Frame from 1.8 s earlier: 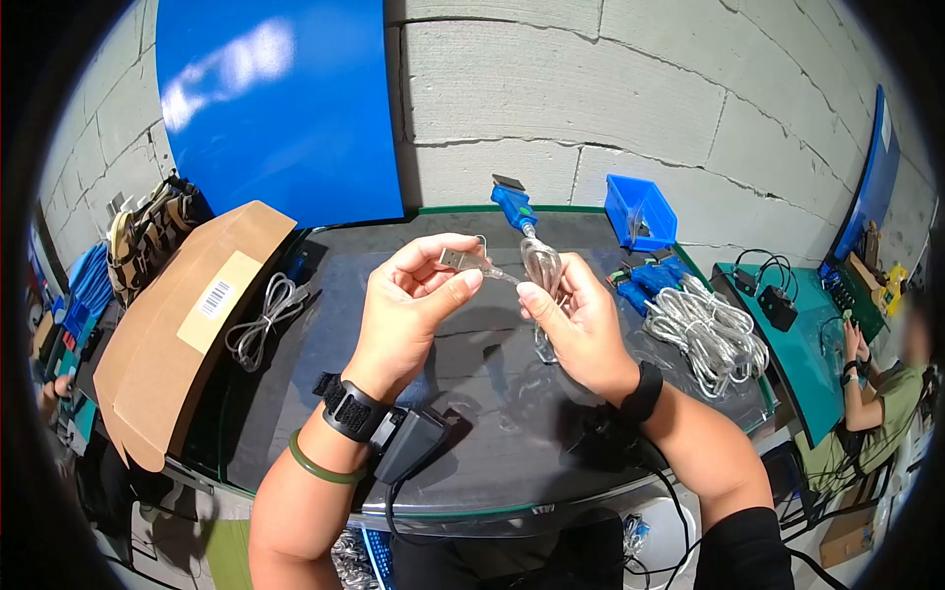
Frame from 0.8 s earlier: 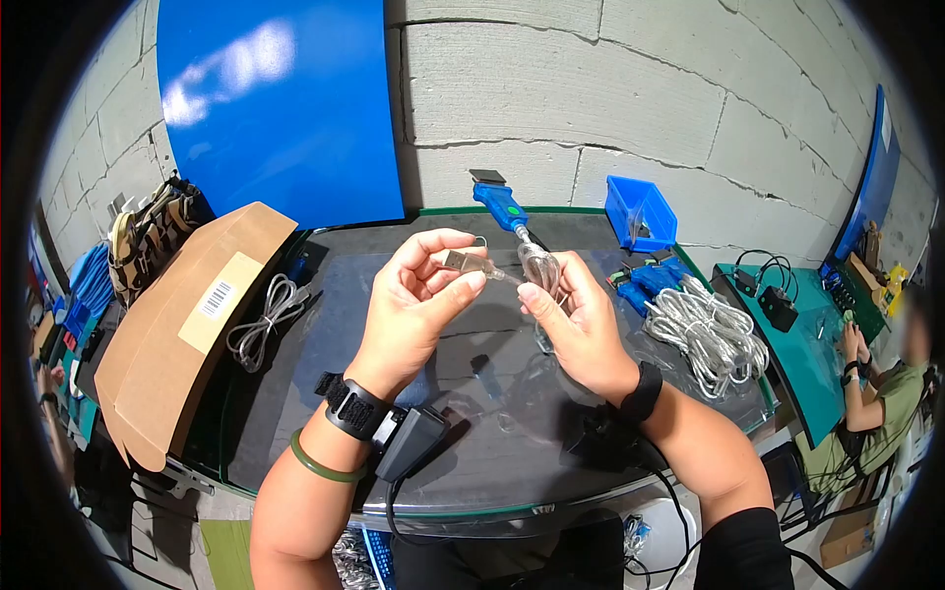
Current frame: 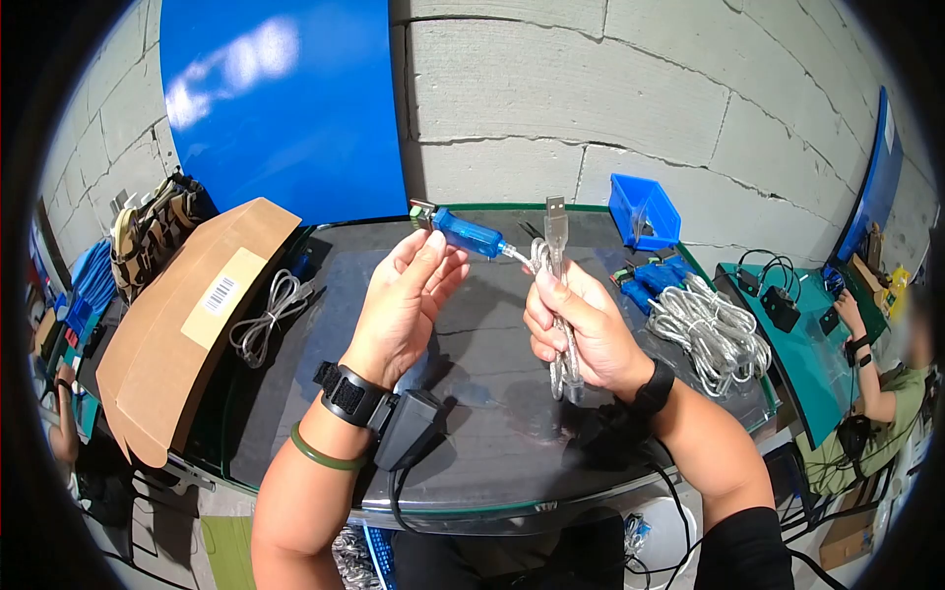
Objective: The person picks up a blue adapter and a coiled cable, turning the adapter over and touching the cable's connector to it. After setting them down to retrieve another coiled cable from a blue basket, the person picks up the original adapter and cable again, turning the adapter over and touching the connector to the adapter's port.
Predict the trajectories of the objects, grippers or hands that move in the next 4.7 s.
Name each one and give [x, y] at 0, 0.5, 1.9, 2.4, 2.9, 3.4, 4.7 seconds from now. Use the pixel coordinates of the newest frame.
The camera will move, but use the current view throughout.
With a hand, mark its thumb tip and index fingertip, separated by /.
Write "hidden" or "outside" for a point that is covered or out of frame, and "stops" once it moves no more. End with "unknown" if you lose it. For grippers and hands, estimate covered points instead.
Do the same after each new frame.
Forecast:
coiled silver USB cable with blue adapter: [549, 274] [549, 281] [551, 288] [544, 298] [536, 310] [529, 316] [530, 315]
left hand: [434, 233]/[450, 236] [435, 228]/[449, 239] [469, 267]/[456, 236] [490, 278]/[473, 240] [501, 296]/[490, 248] [493, 286]/[480, 265] [487, 279]/[483, 251]
right hand: [551, 275]/[528, 282] [548, 269]/[533, 287] [553, 265]/[536, 283] [542, 273]/[530, 289] [526, 290]/[521, 307] [518, 297]/[515, 317] [521, 294]/[513, 314]

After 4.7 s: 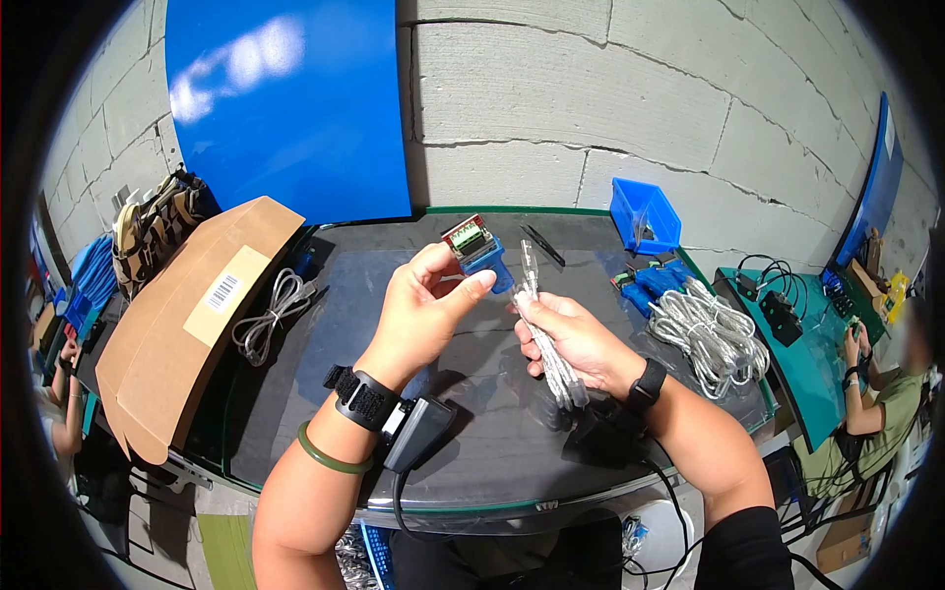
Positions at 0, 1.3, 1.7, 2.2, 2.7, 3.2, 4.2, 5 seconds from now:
left hand: [492, 280]/[488, 253] [502, 306]/[508, 270] [501, 299]/[507, 265] [450, 240]/[442, 215] [482, 279]/[461, 212] [391, 208]/[471, 221] [490, 270]/[478, 242] [432, 244]/[425, 249]
right hand: [524, 296]/[516, 315] [531, 291]/[524, 309] [534, 286]/[523, 300] [523, 324]/[516, 284] [516, 330]/[511, 293] [520, 328]/[510, 291] [532, 287]/[524, 299] [539, 287]/[516, 293]

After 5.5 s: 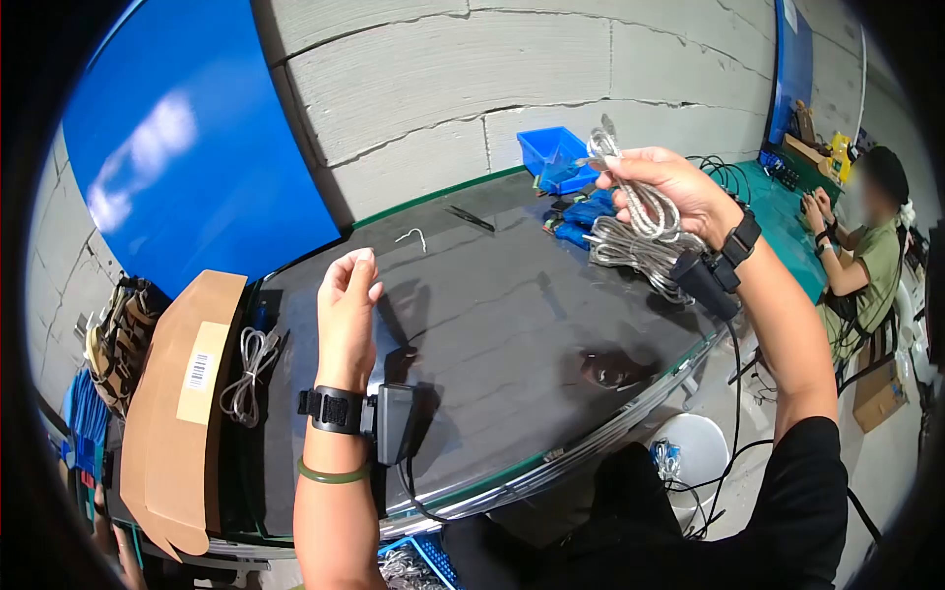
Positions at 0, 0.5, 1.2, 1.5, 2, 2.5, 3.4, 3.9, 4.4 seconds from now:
coiled silver USB cable with blue adapter: [626, 189] [623, 224] [641, 226] stops
coiled silver USB cable with blue adapter: [251, 370] [251, 370] [260, 345] [265, 334] [271, 318] [418, 264] [415, 267] [417, 262] [413, 258]
left hand: [366, 254]/[372, 252] [378, 254]/[386, 254] [276, 320]/[249, 322] [255, 343]/[246, 328] [272, 337]/[259, 328] [389, 253]/[401, 247] [394, 258]/[394, 257] [400, 257]/[395, 254] [403, 252]/[392, 246]
right hand: [614, 161]/[602, 174] [654, 227]/[643, 199] [500, 286]/[492, 261] [488, 274]/[477, 268] [493, 282]/[477, 272] [482, 300]/[464, 297] [492, 253]/[471, 258] [486, 260]/[472, 273] [487, 264]/[468, 272]

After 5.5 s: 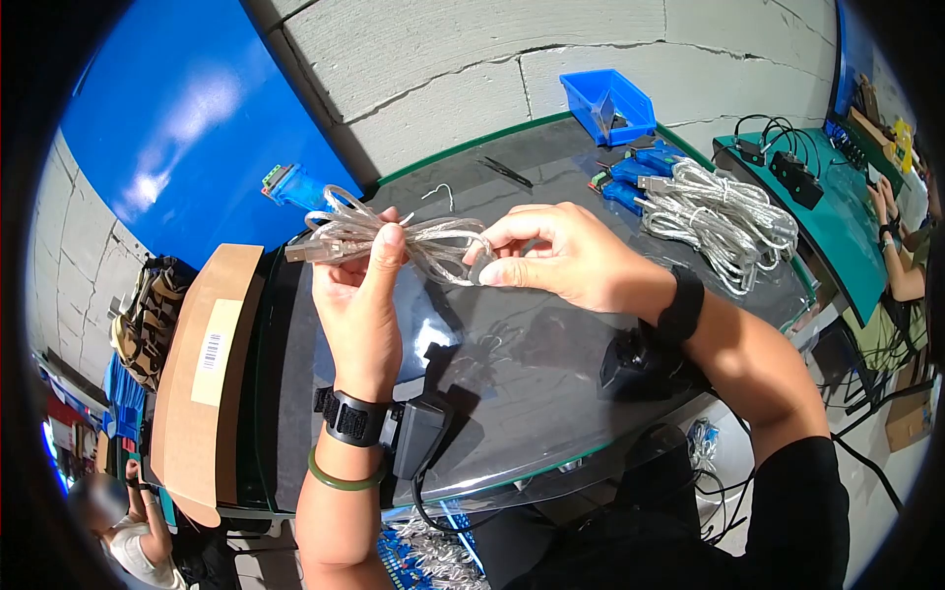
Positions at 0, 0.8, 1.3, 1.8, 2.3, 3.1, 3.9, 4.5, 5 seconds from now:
coiled silver USB cable with blue adapter: [391, 235] [406, 243] [412, 242] [495, 272] [494, 246] [497, 222] [498, 219] [495, 222] [485, 238]
left hand: [395, 230]/[372, 214] [402, 230]/[395, 227] [411, 233]/[404, 221] [475, 277]/[476, 249] [404, 234]/[415, 203] [427, 252]/[406, 216] [435, 251]/[414, 208] [445, 257]/[429, 227] [445, 257]/[421, 233]
right hand: [490, 278]/[475, 261] [490, 258]/[465, 254] [496, 246]/[500, 218] [486, 252]/[464, 270] [484, 254]/[468, 251] [492, 231]/[485, 236] [492, 233]/[489, 235] [491, 240]/[483, 239] [481, 263]/[473, 256]

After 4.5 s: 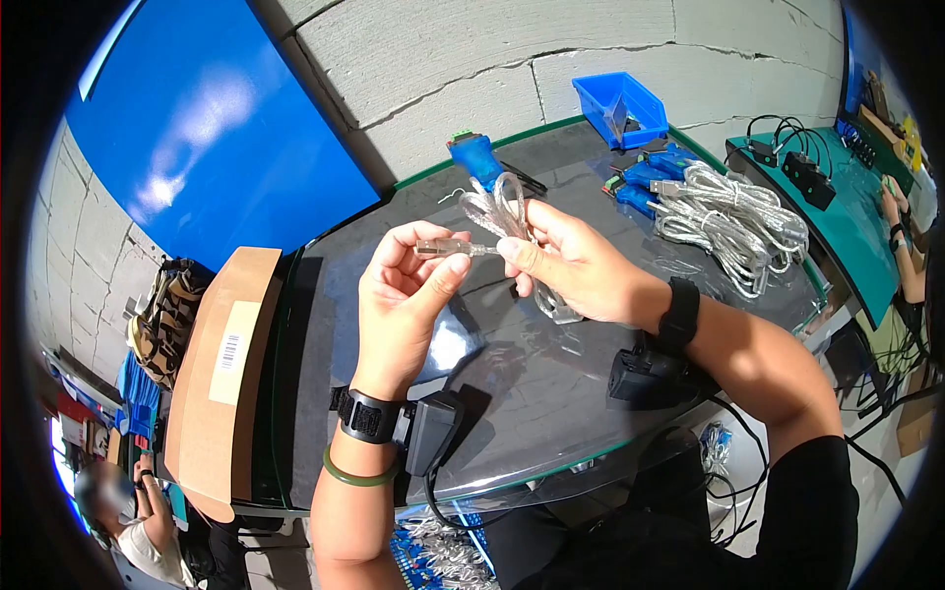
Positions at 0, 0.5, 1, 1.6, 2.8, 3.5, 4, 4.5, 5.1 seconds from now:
coiled silver USB cable with blue adapter: [509, 227] [500, 244] [517, 233] [530, 229] [526, 247] [526, 245] [525, 243] [509, 236] [488, 269]
left hand: [461, 262]/[445, 232] [461, 262]/[438, 238] [407, 235]/[395, 215] [380, 230]/[402, 222] [371, 227]/[382, 237] [354, 232]/[373, 239] [355, 237]/[375, 247] [356, 228]/[380, 240] [390, 231]/[385, 213]
right hand: [506, 246]/[498, 244] [496, 268]/[489, 260] [503, 253]/[500, 244] [527, 209]/[503, 246] [523, 215]/[502, 251] [523, 213]/[504, 248] [524, 213]/[502, 247] [496, 248]/[497, 254] [504, 295]/[488, 242]

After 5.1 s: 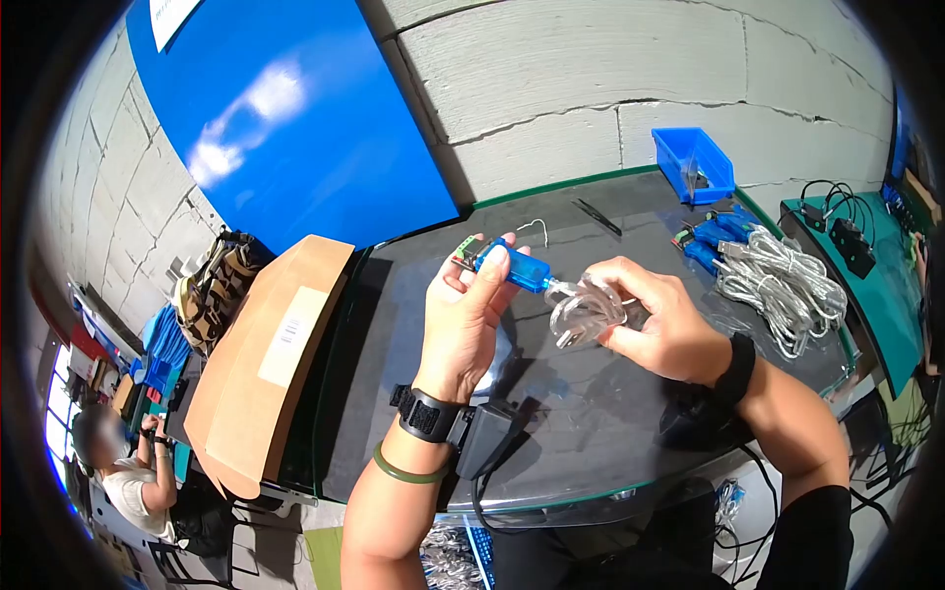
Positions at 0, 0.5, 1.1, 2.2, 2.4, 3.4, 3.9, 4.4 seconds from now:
coiled silver USB cable with blue adapter: [583, 304] [600, 289] stops
left hand: [500, 254]/[487, 234] [510, 265]/[481, 215] [536, 277]/[505, 216] [554, 294]/[531, 224] [554, 296]/[536, 227] [549, 285]/[519, 217] [554, 290]/[525, 223] [556, 292]/[528, 223]
right hand: [595, 329]/[590, 280] [592, 296]/[589, 302] [588, 299]/[588, 309] stops

